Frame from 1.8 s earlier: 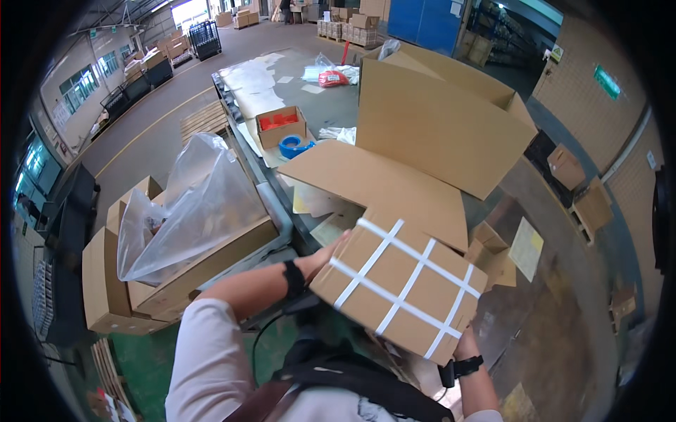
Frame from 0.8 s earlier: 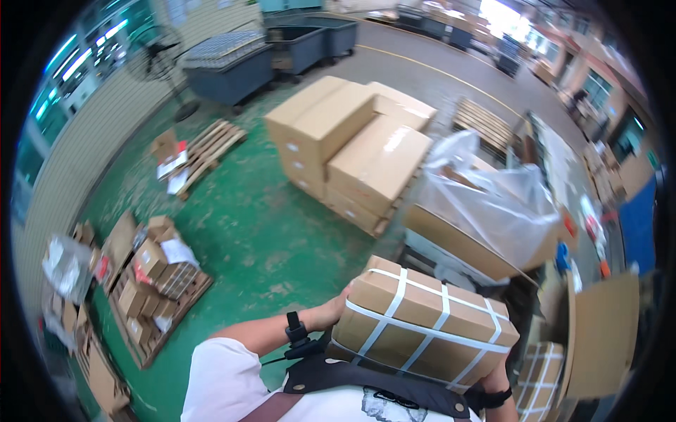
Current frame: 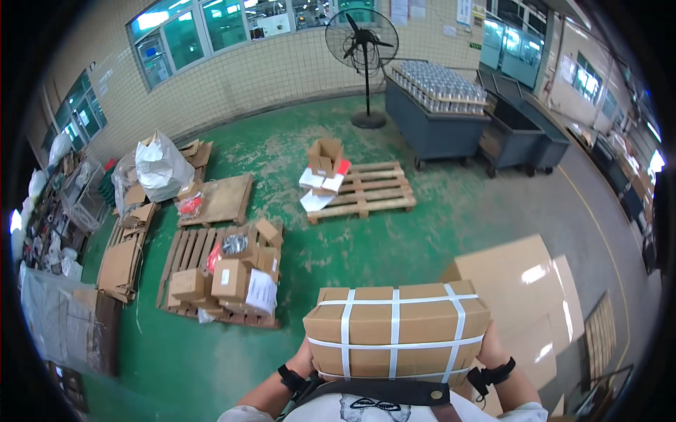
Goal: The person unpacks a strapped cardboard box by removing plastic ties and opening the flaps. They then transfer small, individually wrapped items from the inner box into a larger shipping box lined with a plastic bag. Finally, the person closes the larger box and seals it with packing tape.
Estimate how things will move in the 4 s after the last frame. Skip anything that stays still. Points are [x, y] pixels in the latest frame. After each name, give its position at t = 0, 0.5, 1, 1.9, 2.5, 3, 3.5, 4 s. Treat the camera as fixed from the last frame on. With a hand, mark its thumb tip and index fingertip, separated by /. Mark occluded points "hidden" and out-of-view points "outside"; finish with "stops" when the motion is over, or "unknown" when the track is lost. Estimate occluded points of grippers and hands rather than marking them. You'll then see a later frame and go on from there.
small brown cardboard box: [396, 332] [446, 212] [502, 179] [589, 207] [615, 279] [628, 342] hidden hidden
bunch of white plastic straps: [395, 338] [442, 214] [499, 181] [587, 207] [612, 283] [623, 346] hidden hidden
right hand: [484, 322]/[461, 316] [501, 232]/[486, 230] [536, 208]/[526, 211] [601, 227]/[596, 232] [610, 290]/[604, 295] [626, 354]/[621, 356] unknown

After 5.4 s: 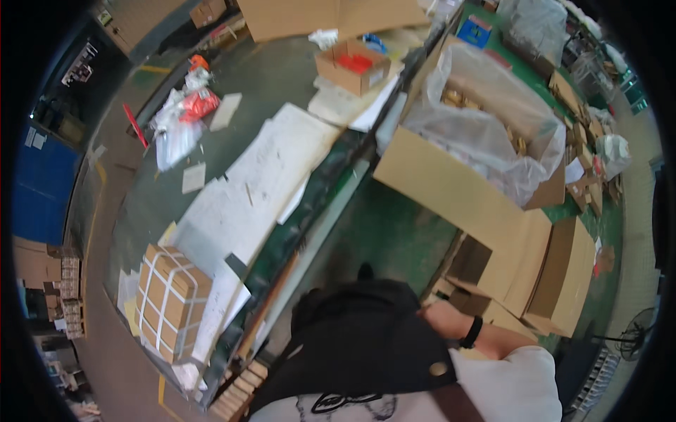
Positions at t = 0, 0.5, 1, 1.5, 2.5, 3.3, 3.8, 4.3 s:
left hand: [296, 358]/[295, 362] [345, 291]/[346, 272] [328, 294]/[324, 283] [310, 307]/[297, 310] [311, 301]/[315, 299] [282, 197]/[290, 208] [286, 238]/[299, 247] [255, 301]/[257, 307]
right hand: [424, 326]/[419, 322] [439, 300]/[438, 293] [346, 296]/[350, 288] [342, 320]/[339, 308] [372, 267]/[367, 263] [407, 56]/[407, 58] [399, 70]/[402, 74] [411, 8]/[408, 6]

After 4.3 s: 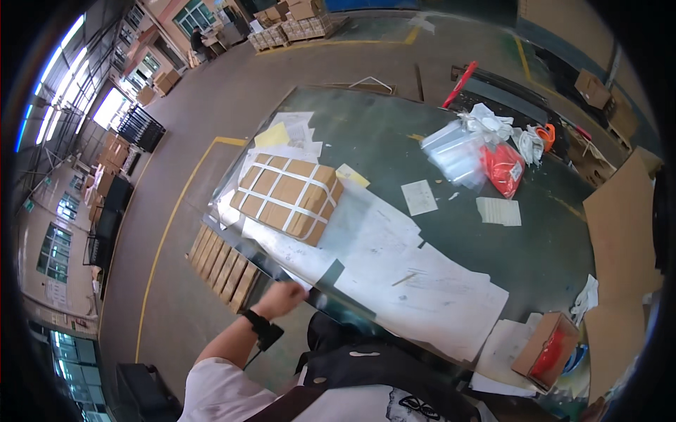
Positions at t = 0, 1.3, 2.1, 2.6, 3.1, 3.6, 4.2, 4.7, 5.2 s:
bunch of white plastic straps: [285, 194] [285, 194] [297, 183] [283, 184] [290, 193] [284, 192] [283, 191] [285, 194] [291, 188]
small metal cutting blade: hidden [290, 228] [303, 188] [334, 209] [326, 212] [316, 202] [319, 205] [307, 198] [297, 191]
left hand: [304, 295]/[301, 294] [286, 200]/[284, 197] [295, 180]/[292, 178] [286, 208]/[297, 203] [315, 218]/[306, 219] [305, 208]/[308, 214] [304, 211]/[306, 216] [301, 218]/[303, 223] [285, 199]/[284, 200]
right hand: [597, 401]/[601, 394] [287, 231]/[284, 241] [304, 189]/[302, 200] [329, 215]/[334, 211] [334, 224]/[336, 210] [323, 209]/[330, 214] [321, 207]/[330, 217] [326, 172]/[331, 178] [300, 195]/[308, 201]

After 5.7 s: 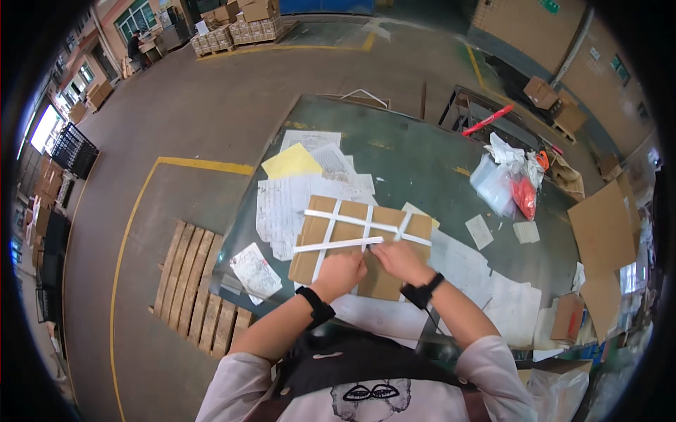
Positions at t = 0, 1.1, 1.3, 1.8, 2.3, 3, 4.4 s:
bunch of white plastic straps: [364, 232] [352, 226] [362, 235] [363, 246] [363, 246] [363, 246] [364, 240]
small metal cutting blade: [369, 247] hidden hidden [378, 320] [364, 301] [484, 354] hidden
left hand: [362, 265]/[355, 265] [321, 256]/[317, 260] [322, 264]/[316, 266] [330, 316]/[337, 294] [341, 308]/[336, 304] [328, 315]/[329, 308] [334, 271]/[317, 262]
right hand: [380, 250]/[378, 249] [333, 240]/[337, 246] [404, 215]/[398, 217] [383, 327]/[385, 321] [372, 316]/[375, 315] [479, 358]/[476, 353] [385, 291]/[393, 280]

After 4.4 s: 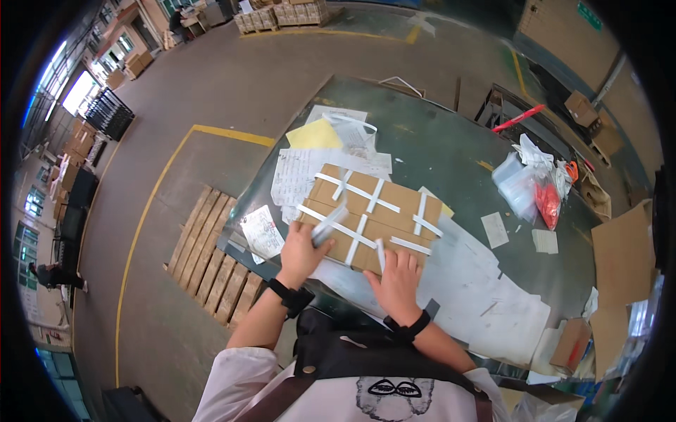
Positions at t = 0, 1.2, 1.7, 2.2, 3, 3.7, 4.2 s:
bunch of white plastic straps: [365, 215] [355, 216] [357, 227] [247, 272] [309, 326] [245, 297] [376, 298]
left hand: [331, 241]/[317, 231] [368, 265]/[355, 253] [352, 252]/[347, 253] [134, 298]/[141, 289] [290, 312]/[306, 336] [210, 277]/[216, 287] [390, 297]/[419, 306]

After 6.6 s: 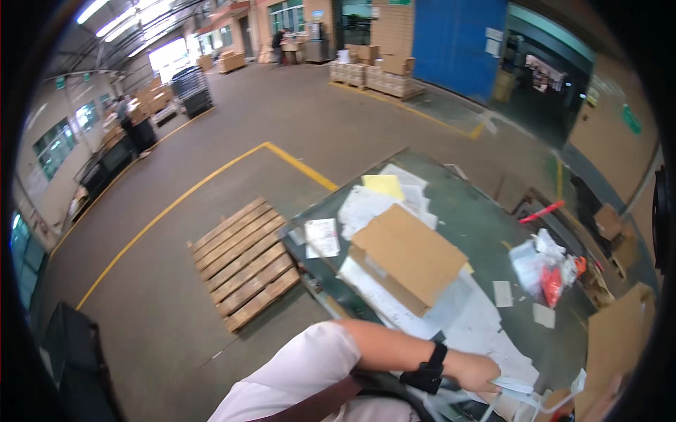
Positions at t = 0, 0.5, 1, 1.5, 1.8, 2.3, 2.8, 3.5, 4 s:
bunch of white plastic straps: [514, 392] [444, 264] [248, 266] [236, 286] [235, 270] [238, 268] [229, 237] [346, 165] [451, 142]
left hand: [496, 401]/[483, 392] [396, 266]/[419, 281] [244, 254]/[261, 275] [211, 286]/[230, 283] [216, 278]/[222, 280] [235, 261]/[239, 254] [227, 233]/[224, 228] [323, 193]/[334, 174] [322, 213]/[326, 208]

